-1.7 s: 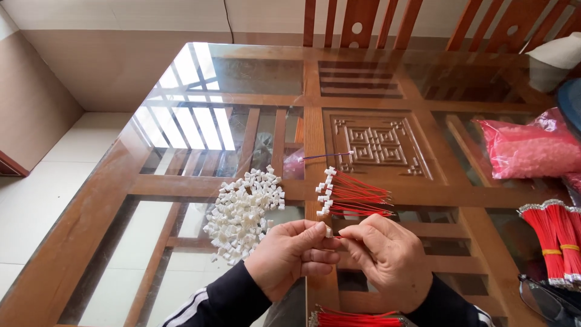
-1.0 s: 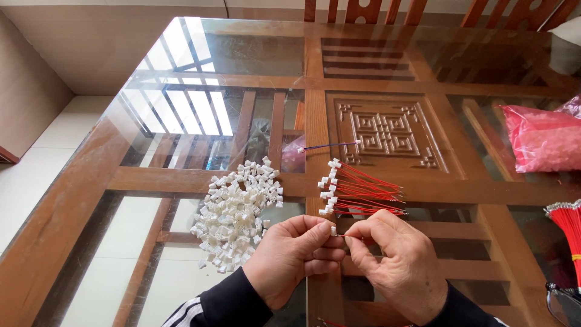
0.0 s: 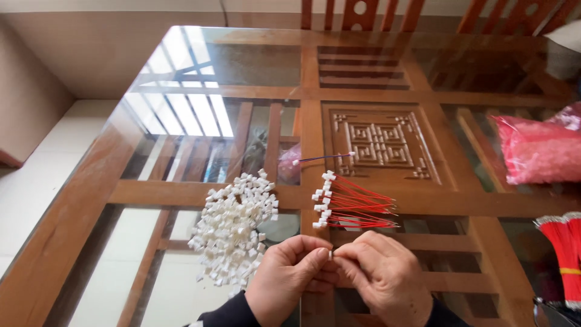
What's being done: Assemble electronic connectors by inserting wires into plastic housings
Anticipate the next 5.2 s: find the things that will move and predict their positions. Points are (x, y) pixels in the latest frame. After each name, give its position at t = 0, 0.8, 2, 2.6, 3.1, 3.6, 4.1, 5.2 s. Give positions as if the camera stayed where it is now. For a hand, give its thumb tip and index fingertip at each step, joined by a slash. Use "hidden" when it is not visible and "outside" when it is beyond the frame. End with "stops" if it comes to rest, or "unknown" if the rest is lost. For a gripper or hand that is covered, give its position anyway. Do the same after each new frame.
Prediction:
white plastic connector housing: (330, 254) (337, 235) stops
single red wire: (334, 257) (374, 244) stops
small bunch of red wires: hidden hidden (342, 226) (353, 225) (358, 227) (363, 228) (361, 227) (357, 224)
white plastic connector housing: hidden hidden hidden hidden (338, 238) (329, 230) (332, 231) (320, 240)
single red wire: hidden hidden hidden hidden hidden (339, 245) (341, 244) (344, 270)
left hand: (327, 249)/(329, 247) (282, 246)/(274, 226) (281, 219)/(278, 218) (338, 234)/(338, 231) (337, 236)/(339, 235) (326, 226)/(334, 225) (328, 227)/(335, 225) (288, 205)/(287, 195)
right hand: (337, 254)/(338, 252) outside/(349, 324) (333, 234)/(333, 238) (347, 233)/(345, 235) (343, 233)/(342, 233) (349, 234)/(351, 243) (349, 234)/(354, 247) (349, 230)/(347, 226)

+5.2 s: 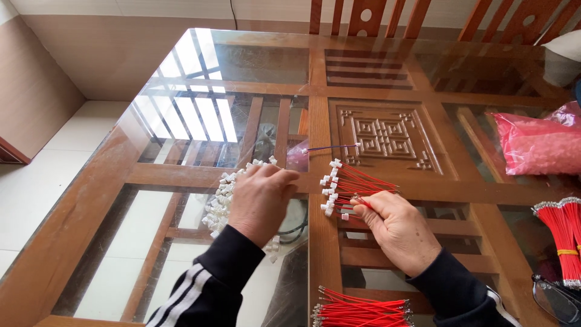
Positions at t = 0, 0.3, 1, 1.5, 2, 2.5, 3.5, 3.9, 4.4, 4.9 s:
small bunch of red wires: (364, 203) (416, 177) (360, 205) (353, 208) (357, 205) (362, 207) (365, 208) (366, 209) (361, 211) (360, 212)
left hand: (299, 185)/(298, 177) (292, 201)/(287, 196) (300, 216)/(301, 197) (331, 209)/(330, 205) (340, 211)/(342, 212) (336, 201)/(339, 210) (334, 209)/(347, 205) (335, 211)/(349, 207) (339, 209)/(349, 210) (339, 207)/(349, 209)
right hand: (357, 207)/(354, 205) (401, 181)/(393, 172) (357, 211)/(355, 217) (354, 214)/(353, 222) (353, 214)/(350, 218) (353, 214)/(352, 220) (355, 214)/(362, 228) (354, 216)/(369, 231) (351, 217)/(350, 223) (350, 217)/(350, 224)

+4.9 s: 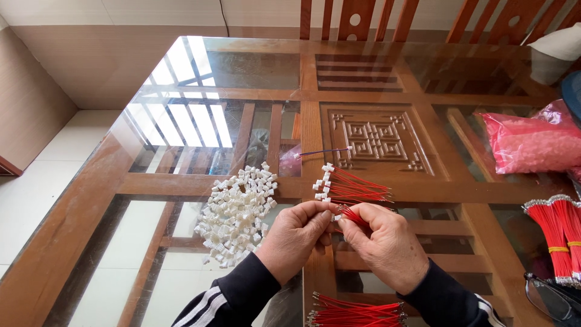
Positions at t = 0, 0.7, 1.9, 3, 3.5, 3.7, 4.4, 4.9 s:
small bunch of red wires: (352, 215) (356, 213) (357, 213) (356, 214) (356, 213) (356, 213) (347, 216) (385, 191)
left hand: (332, 211)/(341, 213) (335, 215)/(339, 213) (329, 213)/(334, 209) (328, 214)/(332, 210) (328, 215)/(333, 211) (329, 215)/(334, 212) (332, 215)/(335, 214) (326, 211)/(331, 199)
right hand: (342, 221)/(343, 228) (347, 218)/(350, 229) (348, 218)/(349, 227) (347, 220)/(350, 225) (348, 219)/(350, 223) (347, 219)/(351, 225) (341, 221)/(342, 222) (382, 195)/(374, 189)

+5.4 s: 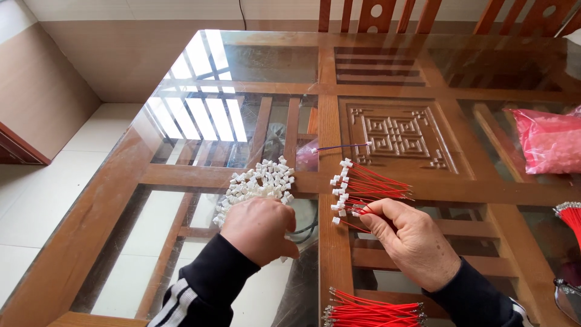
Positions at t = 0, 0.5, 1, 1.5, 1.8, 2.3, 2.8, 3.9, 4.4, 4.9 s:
left hand: (297, 253)/(289, 230) (314, 227)/(314, 228) (350, 218)/(351, 222) (350, 223)/(345, 215) (352, 227)/(349, 213) (345, 210)/(348, 209) (341, 205)/(347, 206) (345, 205)/(348, 213) (349, 211)/(351, 214) (308, 228)/(311, 216)
right hand: (365, 217)/(363, 221) (360, 220)/(358, 225) (359, 222)/(358, 226) (365, 220)/(366, 225) (363, 217)/(365, 224) (364, 217)/(369, 226) (365, 218)/(367, 223) (367, 217)/(374, 229) (364, 219)/(365, 225) (371, 209)/(365, 199)

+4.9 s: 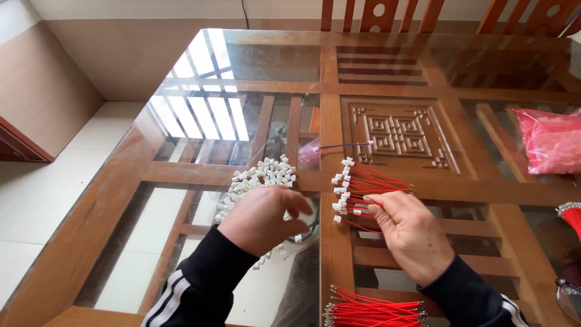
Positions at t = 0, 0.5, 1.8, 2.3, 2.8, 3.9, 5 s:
small bunch of red wires: (373, 202) (382, 204) (375, 214) (376, 217) (373, 218) (381, 198) (373, 212)
left hand: (310, 226)/(313, 214) (321, 235)/(314, 230) (350, 221)/(347, 211) (348, 217)/(349, 213) (351, 216)/(352, 213) (290, 230)/(289, 226) (355, 221)/(354, 223)
right hand: (373, 207)/(367, 197) (383, 208)/(376, 208) (364, 221)/(366, 227) (365, 223)/(365, 226) (363, 223)/(360, 223) (379, 207)/(379, 211) (361, 221)/(361, 225)

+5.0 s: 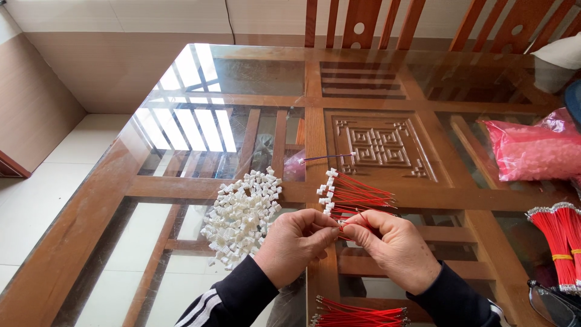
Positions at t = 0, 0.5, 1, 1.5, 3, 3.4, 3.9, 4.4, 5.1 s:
small bunch of red wires: (356, 221) (358, 222) (361, 224) (360, 224) (353, 229) (356, 215) (365, 211) (346, 232) (358, 226)
left hand: (338, 230)/(337, 232) (334, 229)/(337, 221) (328, 222)/(331, 218) (332, 227)/(331, 221) (337, 230)/(340, 224) (283, 233)/(282, 223) (277, 275)/(259, 260) (334, 234)/(332, 230) (334, 228)/(336, 223)
right hand: (344, 231)/(345, 234) (347, 227)/(347, 236) (349, 229)/(350, 233) (350, 228)/(353, 235) (346, 234)/(347, 236) (357, 218)/(349, 213) (362, 217)/(360, 219) (342, 237)/(339, 239) (346, 231)/(348, 236)

